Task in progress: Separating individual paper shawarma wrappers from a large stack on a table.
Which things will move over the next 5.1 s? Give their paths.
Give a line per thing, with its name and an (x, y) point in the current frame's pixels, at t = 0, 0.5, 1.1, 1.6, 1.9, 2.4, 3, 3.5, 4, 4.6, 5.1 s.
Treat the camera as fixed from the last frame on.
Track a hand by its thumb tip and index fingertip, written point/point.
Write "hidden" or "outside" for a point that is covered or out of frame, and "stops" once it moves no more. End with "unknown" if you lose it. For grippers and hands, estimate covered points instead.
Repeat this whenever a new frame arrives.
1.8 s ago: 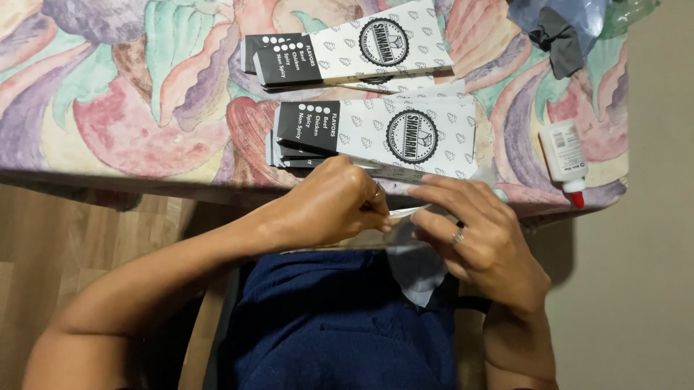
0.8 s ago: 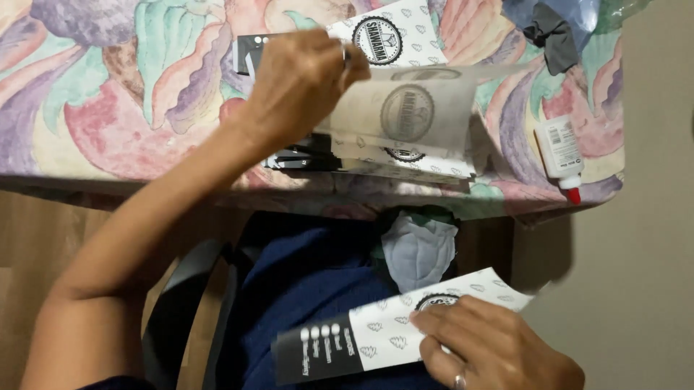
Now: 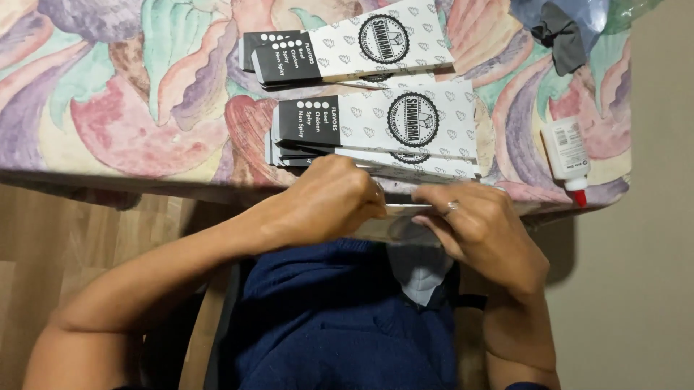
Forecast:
bunch of shawarma wrappers: (396, 217) (391, 220) (404, 312) (404, 225) (395, 221) (389, 227) (397, 300) (390, 223) (389, 217) (391, 308) (394, 272)
paper shawarma wrapper: hidden hidden (395, 106) (381, 117) (381, 117) (381, 117) hidden hidden hidden hidden hidden
paper shawarma wrapper: hidden hidden hidden hidden hidden hidden (393, 114) (373, 110) (373, 110) hidden hidden
left hand: (382, 217)/(369, 213) (398, 215)/(383, 210) (363, 63)/(336, 96) (407, 252)/(381, 221) (379, 218)/(380, 215) (400, 225)/(381, 215) (364, 78)/(342, 85) (396, 196)/(336, 200) (381, 212)/(371, 204) (367, 56)/(352, 57) (370, 160)/(351, 130)
right hand: (418, 212)/(409, 194) (414, 214)/(422, 214) (436, 320)/(432, 322) (430, 232)/(430, 234) (408, 226)/(412, 204) (413, 216)/(423, 213) (426, 293)/(423, 296) (423, 223)/(422, 223) (406, 213)/(403, 203) (421, 333)/(411, 300) (436, 266)/(425, 262)

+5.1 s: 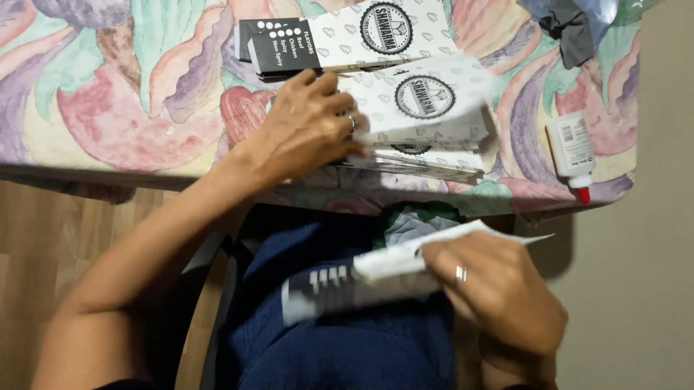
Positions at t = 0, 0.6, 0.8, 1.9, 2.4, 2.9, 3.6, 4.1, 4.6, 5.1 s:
bunch of shawarma wrappers: (396, 271) (393, 214) (388, 222) (390, 167) (377, 109) (381, 130) (386, 136) stops
bunch of shawarma wrappers: (356, 37) (356, 37) (356, 37) (356, 37) (356, 37) (356, 37) (356, 37) (356, 37) (371, 28) (390, 4)
left hand: (371, 154)/(352, 123) (381, 206)/(380, 207) (392, 216)/(379, 208) (328, 101)/(332, 99) (359, 181)/(359, 73) (351, 173)/(372, 81) (386, 160)/(384, 100) (366, 153)/(375, 102) (344, 83)/(343, 62) outside
right hand: (438, 265)/(427, 260) (411, 215)/(416, 193) (415, 212)/(427, 204) (455, 185)/(476, 142) (404, 189)/(396, 65) (421, 191)/(396, 87) (385, 168)/(391, 97) (427, 158)/(450, 104) (429, 158)/(462, 98) (492, 123)/(512, 74)

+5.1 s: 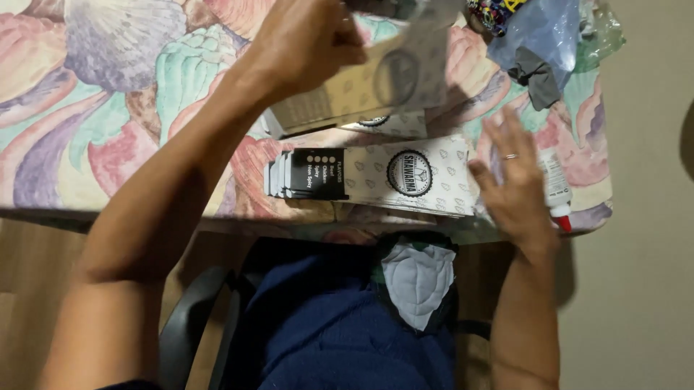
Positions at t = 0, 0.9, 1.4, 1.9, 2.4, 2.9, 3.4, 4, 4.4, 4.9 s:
bunch of shawarma wrappers: (363, 81) (389, 256) (394, 322) (395, 248) (380, 254) (388, 328) (399, 311) (394, 251) (382, 256) (390, 357)
paper shawarma wrapper: hidden (396, 152) (383, 157) (371, 162) (371, 162) hidden hidden hidden hidden hidden
left hand: (357, 52)/(355, 52) (372, 96)/(382, 98) (369, 152)/(363, 160) (381, 236)/(375, 242) (396, 253)/(384, 241) (372, 100)/(367, 103) (372, 171)/(360, 177) (390, 252)/(383, 243) (395, 253)/(392, 239) (361, 96)/(356, 118)
right hand: (470, 161)/(484, 118) (444, 282)/(440, 279) (446, 336)/(438, 323) (425, 238)/(431, 240) (410, 241)/(414, 226) (435, 352)/(426, 322) (435, 327)/(426, 313) (414, 257)/(415, 242) (413, 249)/(434, 251) (417, 365)/(424, 355)

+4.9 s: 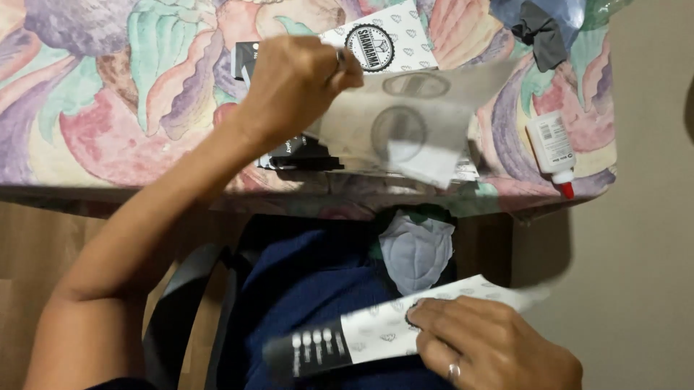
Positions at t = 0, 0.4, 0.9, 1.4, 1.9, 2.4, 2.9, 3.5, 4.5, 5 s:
bunch of shawarma wrappers: (390, 327) (387, 252) (387, 219) (383, 222) (389, 312) (386, 245) (393, 226) (383, 258) (393, 227) (380, 227)
paper shawarma wrapper: (380, 119) (363, 133) (363, 133) (363, 133) hidden hidden hidden hidden hidden hidden
paper shawarma wrapper: hidden hidden hidden hidden (377, 122) (364, 129) (364, 129) hidden hidden hidden
paper shawarma wrapper: hidden hidden hidden hidden hidden hidden hidden (381, 156) (367, 125) (367, 125)
left hand: (355, 57)/(350, 82) (395, 199)/(326, 184) (381, 214)/(380, 211) (376, 189)/(376, 200) (356, 92)/(347, 95) (405, 234)/(380, 213) (386, 222)/(385, 222) (371, 103)/(371, 116) (374, 220)/(375, 228) (398, 215)/(382, 216)
right hand: (417, 336)/(425, 326) (433, 260)/(419, 251) (413, 228)/(412, 212) (419, 218)/(431, 224) (424, 315)/(426, 317) (431, 247)/(421, 250) (412, 230)/(411, 213) (425, 285)/(423, 275) (408, 225)/(410, 207) (409, 221)/(426, 217)

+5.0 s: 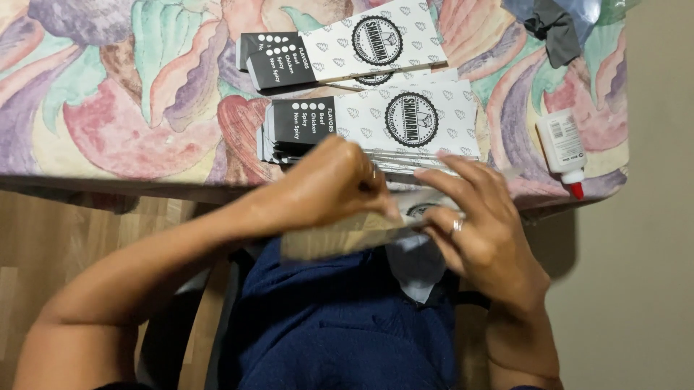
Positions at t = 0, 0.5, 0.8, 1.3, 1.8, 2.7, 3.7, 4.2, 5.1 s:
bunch of shawarma wrappers: (385, 225) (387, 311) (398, 275) (395, 222) (389, 226) (394, 232) (399, 223) (417, 308) (375, 121)
bunch of shawarma wrappers: (348, 49) (348, 49) (348, 49) (348, 49) (348, 49) (348, 49) (348, 49) (348, 49) (334, 27)
paper shawarma wrapper: hidden (395, 101) (388, 131) (372, 128) (372, 128) hidden hidden hidden hidden
paper shawarma wrapper: hidden hidden hidden hidden hidden hidden (410, 145) (386, 111) hidden
left hand: (403, 213)/(387, 213) (374, 61)/(360, 77) (390, 154)/(371, 124) (390, 218)/(385, 213) (404, 223)/(394, 209) (395, 176)/(339, 179) (365, 111)/(375, 119) (361, 90)/(345, 108) (334, 76)/(322, 65)
right hand: (415, 220)/(433, 216) (426, 347)/(425, 332) (440, 268)/(422, 264) (415, 224)/(422, 202) (433, 218)/(436, 217) (436, 227)/(439, 228) (441, 256)/(444, 247) (462, 315)/(458, 310) (382, 180)/(378, 118)

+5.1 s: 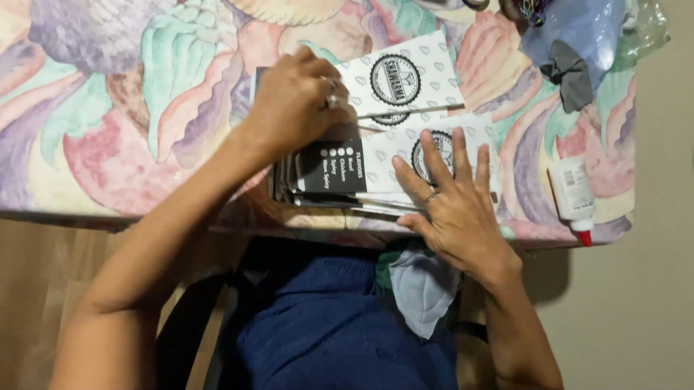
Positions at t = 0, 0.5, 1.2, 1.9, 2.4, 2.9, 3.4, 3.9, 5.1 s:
bunch of shawarma wrappers: (367, 87) (371, 83) (523, 223) (416, 365) (420, 369) (417, 273) (410, 298) (415, 372) (422, 291)
paper shawarma wrapper: hidden hidden hidden (420, 173) (390, 159) (394, 164) (394, 164) hidden hidden
left hand: (348, 109)/(337, 97) (322, 85)/(326, 108) (438, 187)/(439, 189) (403, 111)/(397, 117) (381, 186)/(350, 182) (391, 258)/(373, 252) (406, 273)/(396, 261) (397, 99)/(385, 108) (402, 274)/(397, 266)
right hand: (394, 221)/(394, 159) (384, 214)/(391, 152) (525, 252)/(571, 227) (466, 379)/(464, 375) (474, 351)/(457, 333) (436, 267)/(432, 252) (436, 268)/(435, 260) outside/(449, 373) (433, 289)/(446, 274)

